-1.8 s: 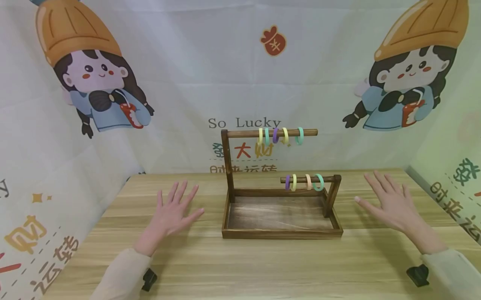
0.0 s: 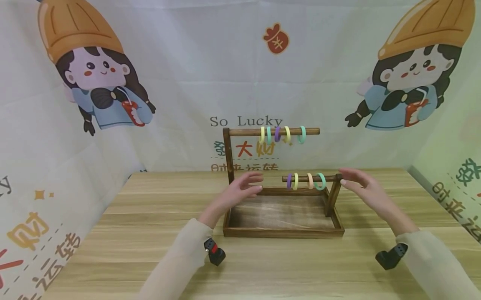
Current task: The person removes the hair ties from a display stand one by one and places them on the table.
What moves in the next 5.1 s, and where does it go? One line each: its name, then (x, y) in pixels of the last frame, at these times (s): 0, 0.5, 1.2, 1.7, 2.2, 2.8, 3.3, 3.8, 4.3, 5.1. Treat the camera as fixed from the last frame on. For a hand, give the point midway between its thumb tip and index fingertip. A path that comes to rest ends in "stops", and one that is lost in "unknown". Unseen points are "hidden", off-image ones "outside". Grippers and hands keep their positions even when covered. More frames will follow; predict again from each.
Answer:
purple hair tie: (289, 181) (289, 181) (289, 179) (289, 180) (282, 179) (273, 181) (264, 190) (260, 199) (252, 211) (239, 228)
left hand: (255, 178) (270, 175) (282, 175) (284, 177) (278, 177) (269, 179) (261, 187) (256, 197) (250, 208) (241, 223)

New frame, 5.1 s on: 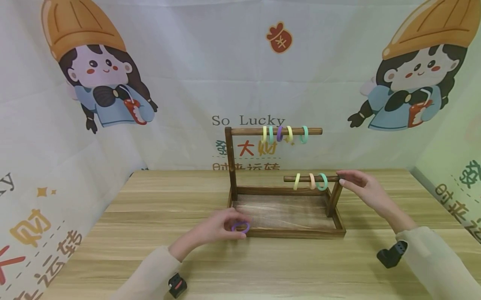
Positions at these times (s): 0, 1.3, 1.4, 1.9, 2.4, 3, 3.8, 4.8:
purple hair tie: (240, 227) (215, 243) (212, 244) (201, 247) (194, 249) stops
left hand: (242, 223) (219, 239) (217, 239) (206, 243) (200, 243) (203, 240) (232, 227) (259, 212)

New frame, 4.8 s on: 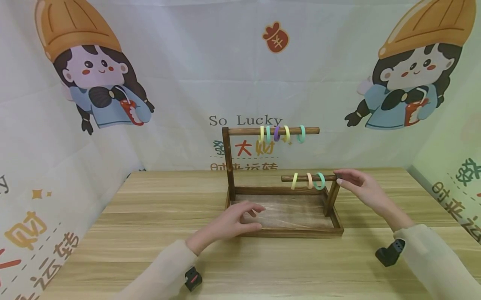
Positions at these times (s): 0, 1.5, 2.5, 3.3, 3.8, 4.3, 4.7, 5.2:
yellow hair tie: (295, 181) (295, 181) (294, 181) (295, 180) (289, 180) (278, 178) (271, 181) (268, 186)
left hand: (257, 212) (275, 182) (286, 176) (288, 174) (283, 173) (272, 172) (267, 174) (264, 179)

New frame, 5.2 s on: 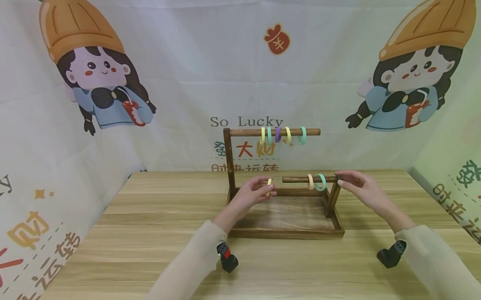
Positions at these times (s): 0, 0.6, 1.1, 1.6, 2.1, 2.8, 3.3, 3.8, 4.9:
yellow hair tie: (269, 187) (268, 192) (266, 195) (265, 201) (262, 210) (258, 221) (249, 232) (240, 239) (222, 251)
left hand: (265, 180) (262, 186) (261, 191) (262, 198) (262, 205) (259, 218) (251, 228) (242, 235) (225, 246)

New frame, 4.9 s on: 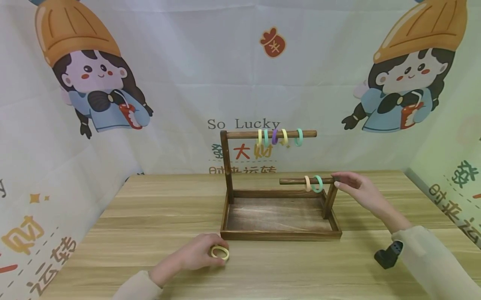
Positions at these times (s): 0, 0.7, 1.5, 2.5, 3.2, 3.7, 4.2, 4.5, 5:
left hand: (223, 249) (219, 247) (235, 229) (251, 216) (253, 195) (262, 188) (273, 181) (278, 178) (288, 175)

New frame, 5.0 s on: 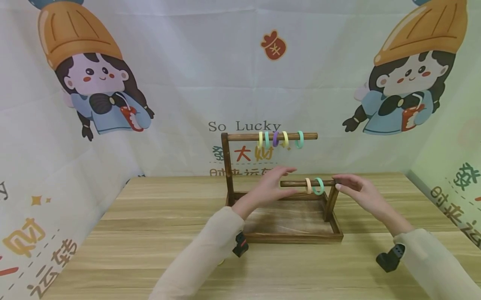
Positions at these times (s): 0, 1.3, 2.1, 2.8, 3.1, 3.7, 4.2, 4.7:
peach hair tie: (309, 186) (309, 186) (303, 184) (290, 184) (287, 184) (279, 186) (271, 188) (267, 197)
left hand: (289, 177) (301, 182) (296, 182) (284, 182) (281, 182) (273, 183) (268, 186) (265, 196)

